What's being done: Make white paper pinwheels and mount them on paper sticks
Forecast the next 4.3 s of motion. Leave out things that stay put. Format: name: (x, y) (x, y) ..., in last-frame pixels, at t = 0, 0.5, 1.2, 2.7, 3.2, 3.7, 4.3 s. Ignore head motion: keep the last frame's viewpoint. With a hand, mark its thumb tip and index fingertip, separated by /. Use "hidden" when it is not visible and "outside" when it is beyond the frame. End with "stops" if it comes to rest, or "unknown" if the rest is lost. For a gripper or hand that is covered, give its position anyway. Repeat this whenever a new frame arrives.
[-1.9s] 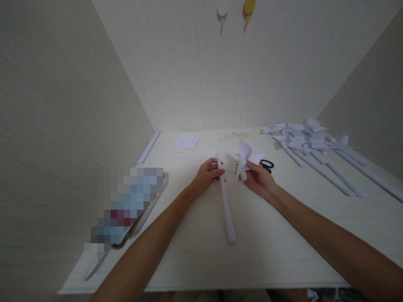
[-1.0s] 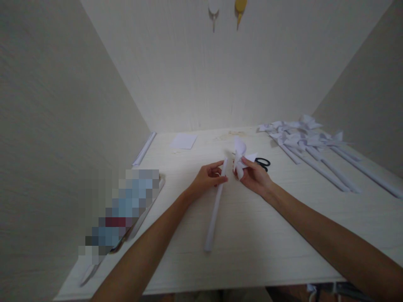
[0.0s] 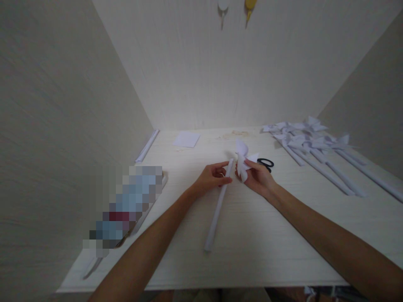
rolled white paper stick: (219, 206) (218, 206) (218, 206) (219, 207) (218, 204) (221, 184) (223, 178)
white paper pinwheel head: (242, 160) (240, 161) (237, 162) (237, 162) (235, 157) (201, 141) (215, 135)
left hand: (233, 182)/(232, 162) (233, 182)/(233, 163) (234, 182)/(235, 173) (235, 183)/(234, 177) (231, 176)/(229, 173) (213, 157)/(210, 155) (223, 165)/(221, 154)
right hand: (243, 161)/(242, 157) (242, 161)/(244, 158) (240, 161)/(240, 157) (239, 162)/(240, 159) (247, 158)/(238, 156) (224, 184)/(221, 168) (223, 185)/(225, 173)

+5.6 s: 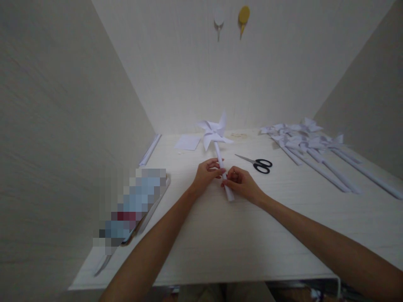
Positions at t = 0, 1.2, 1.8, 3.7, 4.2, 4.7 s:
rolled white paper stick: (222, 169) (210, 162) (366, 163) (374, 186) (378, 186) hidden
white paper pinwheel head: (214, 132) (192, 137) (340, 125) (362, 164) (357, 164) (357, 164)
left hand: (225, 170)/(223, 160) (223, 168)/(219, 163) (219, 164)/(219, 162) (217, 169)/(217, 173) (216, 171)/(215, 175) (213, 166)/(213, 169)
right hand: (223, 182)/(230, 180) (223, 175)/(225, 178) (362, 179)/(367, 184) (357, 185)/(362, 186) (225, 159)/(226, 162) (192, 153)/(192, 144)

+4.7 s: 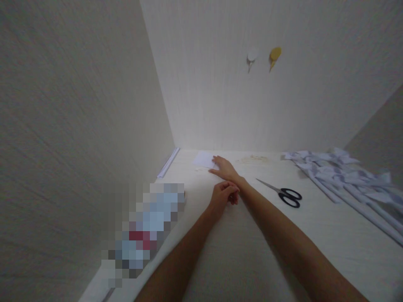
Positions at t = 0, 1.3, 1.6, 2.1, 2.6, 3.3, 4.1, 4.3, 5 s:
left hand: (238, 189)/(238, 192) (239, 188)/(239, 190) (239, 187)/(239, 190) (240, 187)/(238, 191) (240, 187)/(238, 191) (240, 188)/(238, 191) (240, 187)/(238, 192) (240, 188)/(238, 192) (200, 174)/(208, 170)
right hand: (211, 171)/(212, 160) (213, 166)/(213, 164) (216, 165)/(214, 166) (214, 166)/(215, 168) (214, 165)/(216, 168) (213, 164)/(215, 166) (213, 161)/(218, 166) (214, 160)/(218, 165) (226, 165)/(218, 155)

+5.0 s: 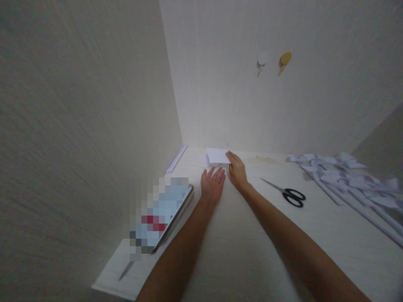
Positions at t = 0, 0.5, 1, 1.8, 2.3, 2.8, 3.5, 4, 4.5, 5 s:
white paper square: (219, 156) (233, 184) (257, 205) (269, 211) (276, 227) (273, 225) (271, 227) stops
left hand: (206, 170)/(215, 167) (223, 174)/(231, 175) (246, 194)/(242, 185) (256, 213)/(263, 202) (269, 238)/(275, 217) (259, 232)/(273, 223) (253, 234)/(267, 234) (252, 233)/(265, 236) stops
right hand: (231, 163)/(224, 153) (251, 200)/(241, 188) (281, 223)/(270, 215) (277, 233)/(265, 230) (290, 228)/(283, 232) (270, 216)/(271, 211) (269, 213)/(271, 205) stops

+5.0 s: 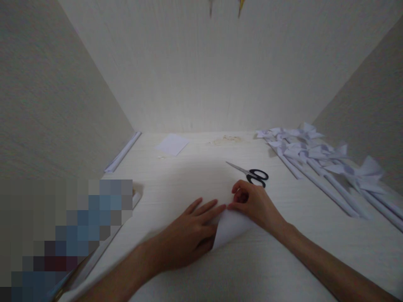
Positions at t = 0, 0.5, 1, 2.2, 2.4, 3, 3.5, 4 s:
white paper square: (230, 226) (230, 225) (229, 227) (231, 217) (230, 217) (227, 219) (227, 232) (234, 220)
left hand: (208, 240)/(221, 240) (208, 240)/(222, 240) (209, 241)/(225, 236) (239, 282)/(250, 231) outside/(251, 233) (243, 301)/(247, 235) outside/(223, 252) (222, 291)/(223, 248)
right hand: (229, 206)/(233, 197) (230, 205)/(233, 197) (230, 206)/(230, 204) (249, 227)/(228, 209) (248, 225)/(227, 211) (233, 260)/(225, 220) (236, 259)/(226, 222) (248, 296)/(233, 240)

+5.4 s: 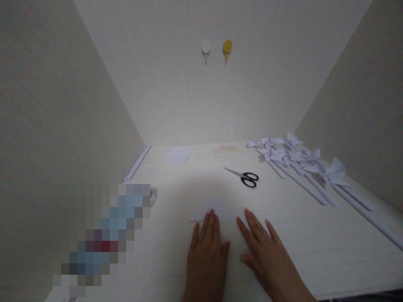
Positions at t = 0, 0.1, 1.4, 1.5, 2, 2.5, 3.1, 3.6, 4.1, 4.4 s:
white paper square: (217, 211) (196, 209) (223, 209) (223, 209) (220, 212) (226, 213) (225, 212) (224, 211) (222, 213) (221, 213)
left hand: (220, 241)/(218, 217) (208, 241)/(201, 216) (235, 247)/(234, 221) (229, 245)/(228, 220) (213, 241)/(209, 218) (208, 246)/(215, 220) (212, 242)/(209, 219) (248, 244)/(250, 221) (202, 240)/(200, 213) (208, 239)/(210, 213)
right hand: (240, 250)/(237, 220) (240, 251)/(237, 220) (227, 250)/(229, 216) (228, 250)/(229, 217) (234, 247)/(230, 219) (202, 252)/(206, 216) (245, 248)/(247, 219) (260, 248)/(246, 220) (259, 249)/(248, 220) (249, 245)/(240, 220)

